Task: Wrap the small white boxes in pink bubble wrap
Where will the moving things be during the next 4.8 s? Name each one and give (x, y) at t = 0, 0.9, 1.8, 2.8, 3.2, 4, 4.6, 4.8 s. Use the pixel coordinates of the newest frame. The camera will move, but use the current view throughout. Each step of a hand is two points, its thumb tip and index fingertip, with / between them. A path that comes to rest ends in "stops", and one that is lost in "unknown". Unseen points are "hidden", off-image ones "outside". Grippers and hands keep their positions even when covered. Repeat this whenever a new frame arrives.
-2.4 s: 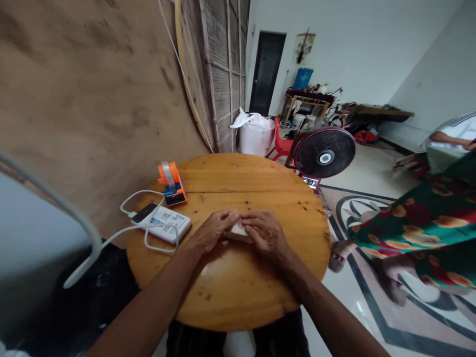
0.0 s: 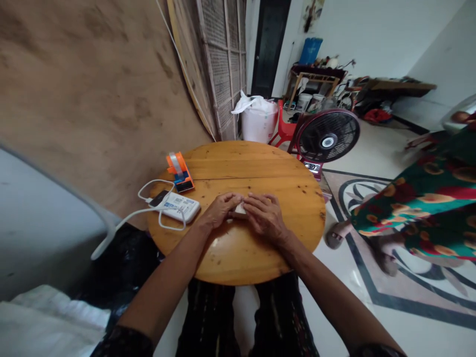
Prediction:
left hand: (242, 198)/(243, 200) (241, 197)/(243, 198) (244, 198)/(246, 200) (241, 201)/(243, 194) (234, 198)/(236, 189) (243, 212)/(244, 187) (239, 206)/(242, 193) (239, 206)/(241, 190)
right hand: (249, 213)/(240, 208) (246, 214)/(246, 193) (247, 214)/(246, 195) (249, 213)/(248, 193) stops

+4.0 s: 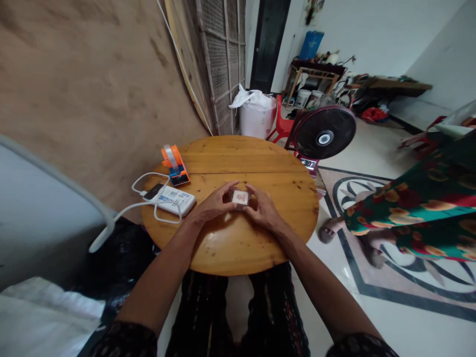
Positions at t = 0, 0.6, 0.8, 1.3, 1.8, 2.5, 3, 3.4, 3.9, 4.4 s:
left hand: (239, 206)/(240, 182) (235, 200)/(238, 187) (235, 200)/(237, 184) (229, 196)/(232, 183) (235, 198)/(236, 187) stops
right hand: (244, 207)/(245, 186) (245, 206)/(246, 185) (245, 206)/(245, 186) (249, 199)/(247, 193) (241, 196)/(240, 197) (242, 199)/(239, 199) (250, 190)/(246, 188) (255, 196)/(247, 196) (244, 200)/(244, 203) (244, 194)/(245, 198)

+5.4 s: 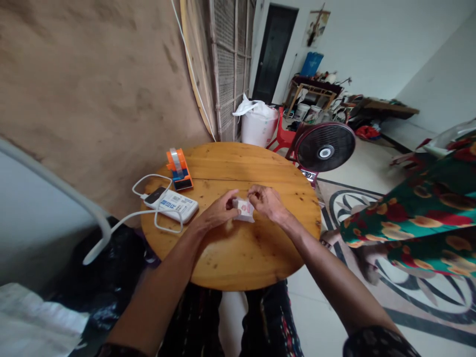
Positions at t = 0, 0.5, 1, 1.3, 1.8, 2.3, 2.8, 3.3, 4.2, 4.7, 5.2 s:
small white box with red logo: (244, 209) (250, 206) (254, 202) (249, 208) (254, 208) stops
pink bubble wrap sheet: (244, 210) (247, 201) (250, 196) (250, 201) (252, 201) (258, 209) (253, 204) (251, 199) (250, 197) (246, 199) (251, 212)
left hand: (240, 212)/(239, 191) (243, 213)/(243, 183) (243, 215)/(248, 189) (251, 223)/(252, 203) (251, 215)/(254, 196) (255, 224)/(262, 207) (243, 201)/(249, 196) (232, 193)/(234, 194) (234, 198)/(239, 192) (232, 193)/(234, 193) (237, 208)/(241, 203)
right hand: (251, 196)/(249, 199) (255, 177)/(254, 181) (257, 171)/(258, 176) (255, 171)/(257, 175) (259, 170)/(259, 170) (252, 190)/(259, 193) (266, 184)/(266, 190) (275, 185)/(277, 192) (279, 183)/(278, 180) (257, 201)/(260, 212) (274, 213)/(275, 217)

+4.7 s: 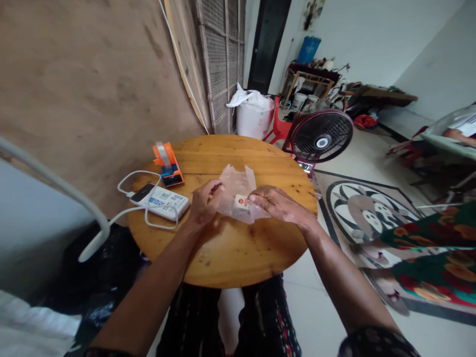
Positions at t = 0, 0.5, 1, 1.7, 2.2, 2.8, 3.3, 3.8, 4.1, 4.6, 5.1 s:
small white box with red logo: (242, 203) (242, 203) (242, 203) (242, 203) (288, 199) stops
pink bubble wrap sheet: (238, 194) (245, 207) (244, 205) (243, 203) (243, 205) (240, 206) (240, 205) (238, 206) stops
left hand: (223, 188)/(226, 188) (229, 203)/(234, 199) (236, 214)/(243, 189) (239, 216)/(241, 185) (238, 220)/(241, 188) (239, 219)/(241, 199) (238, 210)/(243, 200) (237, 196)/(230, 184) (237, 196)/(228, 183) (234, 190)/(229, 179) (236, 190)/(230, 176)
right hand: (249, 196)/(254, 207) (269, 207)/(270, 211) (267, 206)/(264, 206) (246, 213)/(239, 196) (287, 205)/(290, 190) (232, 185)/(228, 181) (244, 188)/(244, 178) (244, 187)/(248, 178) stops

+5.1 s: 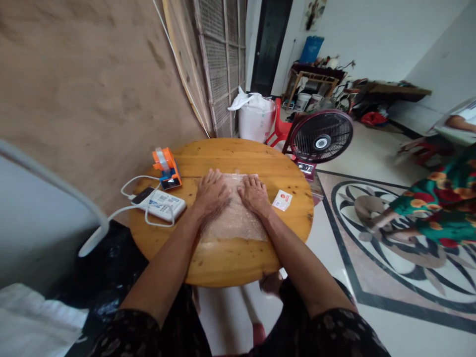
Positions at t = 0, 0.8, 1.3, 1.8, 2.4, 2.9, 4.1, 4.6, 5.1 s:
small white box with red logo: (282, 200) (282, 200) (282, 200) (282, 200) (282, 200) hidden (206, 194) (211, 192) (219, 197)
pink bubble wrap sheet: (232, 208) (235, 207) (235, 207) (234, 204) (238, 206) (227, 199) (229, 210) (229, 205) (231, 204)
left hand: (231, 192)/(226, 179) (235, 229)/(232, 206) (235, 229)/(233, 205) (236, 229)/(232, 205) (237, 230)/(233, 205) (233, 231)/(231, 206) (235, 234)/(231, 204) (238, 238)/(234, 205) (237, 230)/(234, 202)
right hand: (239, 188)/(245, 179) (241, 187)/(247, 178) (242, 188)/(247, 178) (258, 208)/(256, 197) (254, 198)/(252, 194) (277, 206)/(276, 189) (203, 197)/(210, 199) (204, 195)/(212, 197) unknown

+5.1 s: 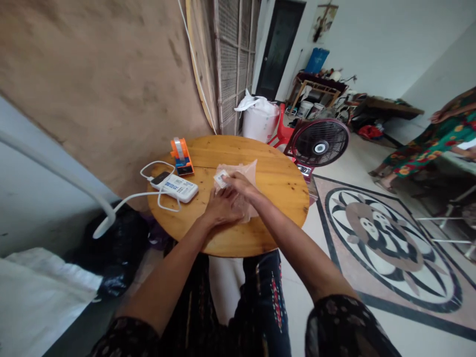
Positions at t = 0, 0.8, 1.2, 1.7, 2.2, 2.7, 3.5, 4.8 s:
small white box with red logo: (228, 186) (238, 194) stops
left hand: (243, 214)/(241, 191) (233, 206)/(238, 187) (228, 205)/(235, 187) (225, 208)/(236, 187) (226, 206)/(236, 186) (235, 200)/(240, 184) (237, 201)/(242, 187) (235, 208)/(237, 208)

